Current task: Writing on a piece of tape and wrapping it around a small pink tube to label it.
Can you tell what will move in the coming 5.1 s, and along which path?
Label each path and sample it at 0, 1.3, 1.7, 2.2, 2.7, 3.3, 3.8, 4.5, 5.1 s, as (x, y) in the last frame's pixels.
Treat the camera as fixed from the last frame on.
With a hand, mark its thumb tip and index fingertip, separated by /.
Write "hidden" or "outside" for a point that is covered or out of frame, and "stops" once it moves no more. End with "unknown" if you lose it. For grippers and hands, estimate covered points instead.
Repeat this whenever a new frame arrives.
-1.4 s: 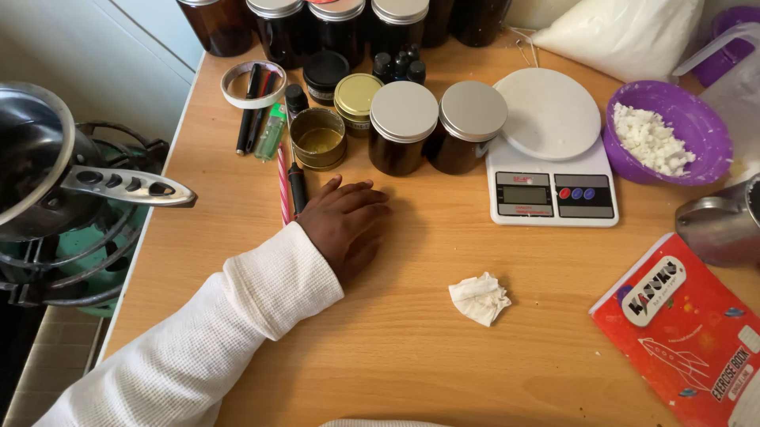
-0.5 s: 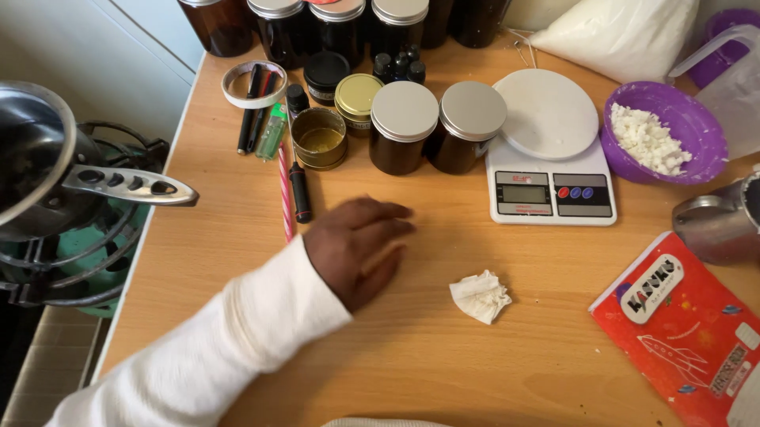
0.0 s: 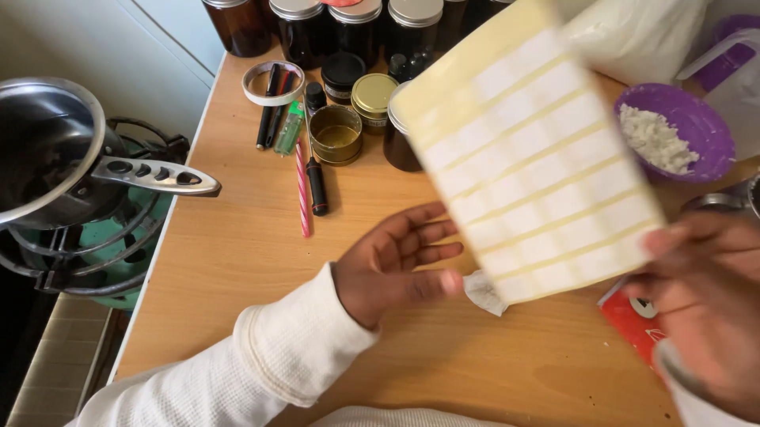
yellow sheet of white labels: (528, 160) (379, 248) (403, 252) (409, 251) (439, 270) (427, 276) (421, 282) (434, 279) (473, 294)
crumpled white tissue: (482, 293) (482, 293) (482, 293) (482, 293) (482, 293) (580, 253) (580, 243) stops
small white paper scrap: hidden (493, 230) (605, 259) (711, 287) hidden hidden hidden hidden hidden
left hand: (451, 280)/(447, 210) (363, 229)/(379, 215) (357, 228)/(366, 221) (371, 245)/(375, 228) (385, 249)/(375, 258) (404, 295)/(403, 274) (402, 292)/(414, 250) (412, 313)/(400, 293) (339, 217)/(335, 232)
right hand: (631, 251)/(645, 244) (518, 239)/(493, 224) (496, 267)/(476, 263) (690, 285)/(686, 290) (657, 310)/(653, 269) (587, 269)/(596, 261) (488, 312)/(508, 317) (467, 301)/(467, 270) (484, 317)/(481, 254)

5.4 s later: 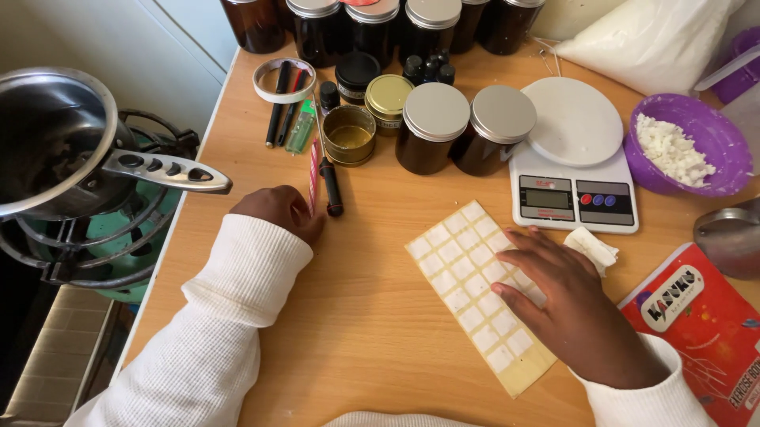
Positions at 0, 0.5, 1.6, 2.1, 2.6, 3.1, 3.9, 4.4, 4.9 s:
yellow sheet of white labels: (484, 297) (485, 297) (505, 298) (500, 313) (491, 307) (495, 299) (495, 303) (494, 302) (494, 297)
pink and white striped pen: (313, 180) (323, 179) (640, 242) (498, 207) (502, 192) (493, 193) (495, 198) (498, 198) (517, 187)
left hand: (315, 214)/(301, 227) (310, 210)/(300, 237) (428, 346)/(460, 296) (421, 346)/(462, 298) (416, 318)/(426, 279) (423, 324)/(443, 282) (423, 329)/(437, 282) stops
right hand: (500, 294)/(499, 259) (504, 276)/(502, 256) (580, 232)/(551, 225) (442, 233)/(448, 240) (449, 228)/(459, 240) (441, 237)/(452, 246) (441, 240)/(448, 250) (440, 238)/(446, 248) (457, 226)/(460, 232)

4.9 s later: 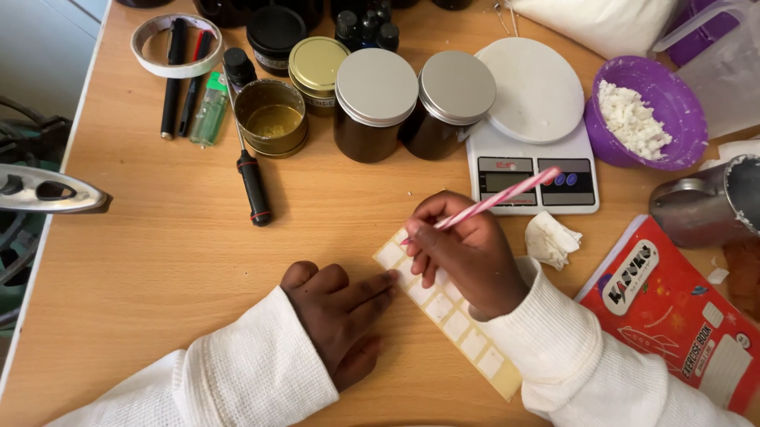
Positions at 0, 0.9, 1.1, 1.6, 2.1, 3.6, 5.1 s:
yellow sheet of white labels: (456, 308) (455, 314) (454, 314) (454, 313) (456, 314) (457, 315) (471, 375)
pink and white striped pen: (481, 206) (446, 217) (445, 217) (447, 218) (448, 218) (447, 218) (462, 280)
left hand: (379, 344)/(390, 293) (382, 343)/(382, 293) (383, 343)/(379, 298) (383, 344)/(379, 298) (382, 344)/(378, 298) (382, 343)/(379, 298) (381, 324)/(376, 296)
right hand: (410, 229)/(414, 234) (383, 246)/(404, 256) (383, 246)/(402, 255) (381, 248)/(400, 258) (381, 248)/(400, 257) (381, 251)/(400, 258) (449, 279)/(473, 238)

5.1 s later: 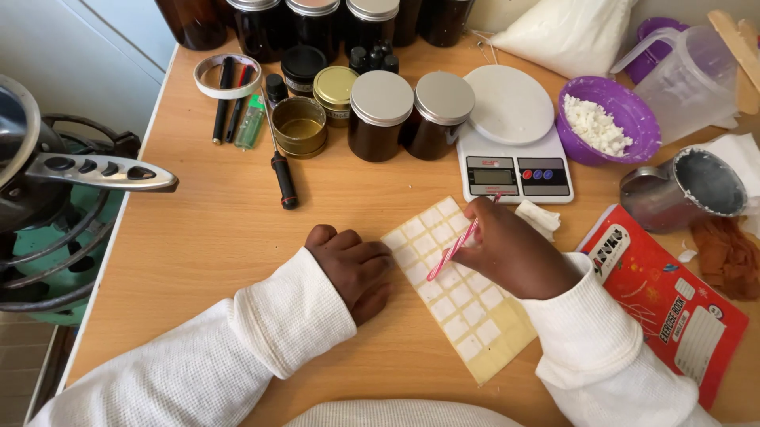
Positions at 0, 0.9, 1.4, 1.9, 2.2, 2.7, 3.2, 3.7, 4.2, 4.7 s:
yellow sheet of white labels: (461, 288) (451, 249) (635, 275) (641, 276) stops
crumpled white tissue: (538, 218) (538, 218) (538, 218) (538, 218) (536, 225) (552, 240) (558, 210) (563, 218) stops
pink and white striped pen: (457, 244) (507, 344) (662, 350) (651, 311) (643, 285) (629, 235) stops
roll of white tape: (227, 76) (227, 76) (227, 76) (227, 76) (227, 76) (227, 76) (227, 76) (231, 73) (211, 44) (438, 214)
left hand: (391, 285)/(386, 264) (386, 276)/(389, 256) (380, 265)/(382, 250) (345, 233)/(349, 213) (275, 205)/(300, 180) (192, 167)/(213, 136) (267, 190)/(281, 165) (240, 114)/(238, 86) (205, 88)/(214, 68) (420, 245)/(423, 246)
right hand: (449, 252)/(469, 220) (505, 304)/(498, 289) (682, 325)/(661, 283) unknown

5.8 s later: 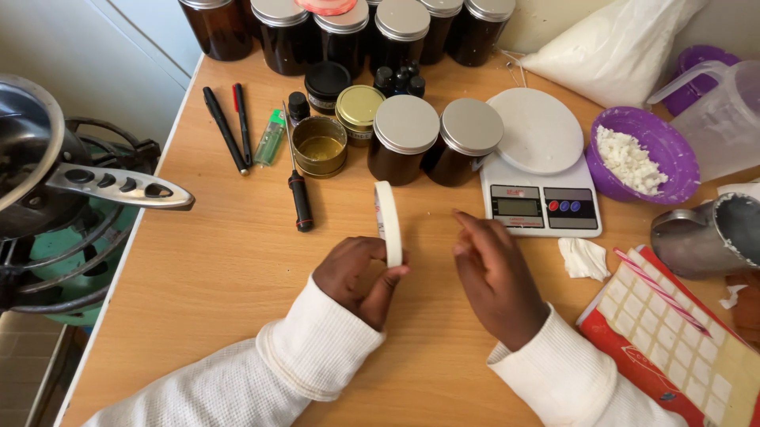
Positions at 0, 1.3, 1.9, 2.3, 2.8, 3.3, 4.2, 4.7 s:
roll of white tape: (388, 223) (387, 228) (407, 231) (435, 235) (417, 232) (430, 238) (418, 242) (426, 241)
left hand: (411, 268)/(399, 261) (402, 266)/(398, 263) (403, 270)/(404, 265) (394, 289)/(417, 251) (422, 276)/(421, 273) (406, 283)/(425, 269) (421, 280)/(420, 279) (424, 284)/(424, 277)
right hand: (461, 248)/(454, 212) (637, 172)/(654, 166) (491, 242)/(487, 223) (423, 281)/(423, 278) (434, 264)/(436, 253) (428, 283)/(428, 272) (416, 290)/(414, 283) (453, 268)/(440, 255)

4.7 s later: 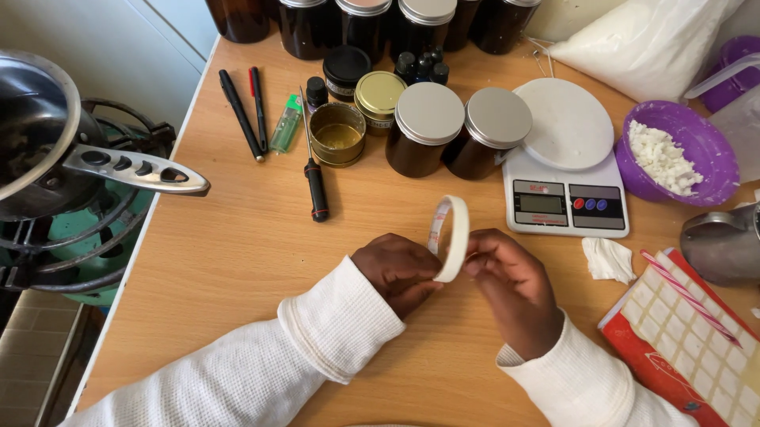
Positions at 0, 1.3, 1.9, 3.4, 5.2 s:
pink and white striped pen: (691, 299) (691, 299) (691, 299) (691, 299) (648, 229)
roll of white tape: (448, 238) (442, 250) (443, 249) (442, 258) (427, 247)
left hand: (443, 283)/(443, 275) (449, 289)/(430, 297) (443, 279)/(448, 274) (430, 281)/(438, 279) (437, 283)/(448, 265)
right hand: (474, 267)/(461, 254) (456, 282)/(453, 281) (476, 259)/(478, 255) (474, 265)/(467, 232) (740, 210)/(724, 204)

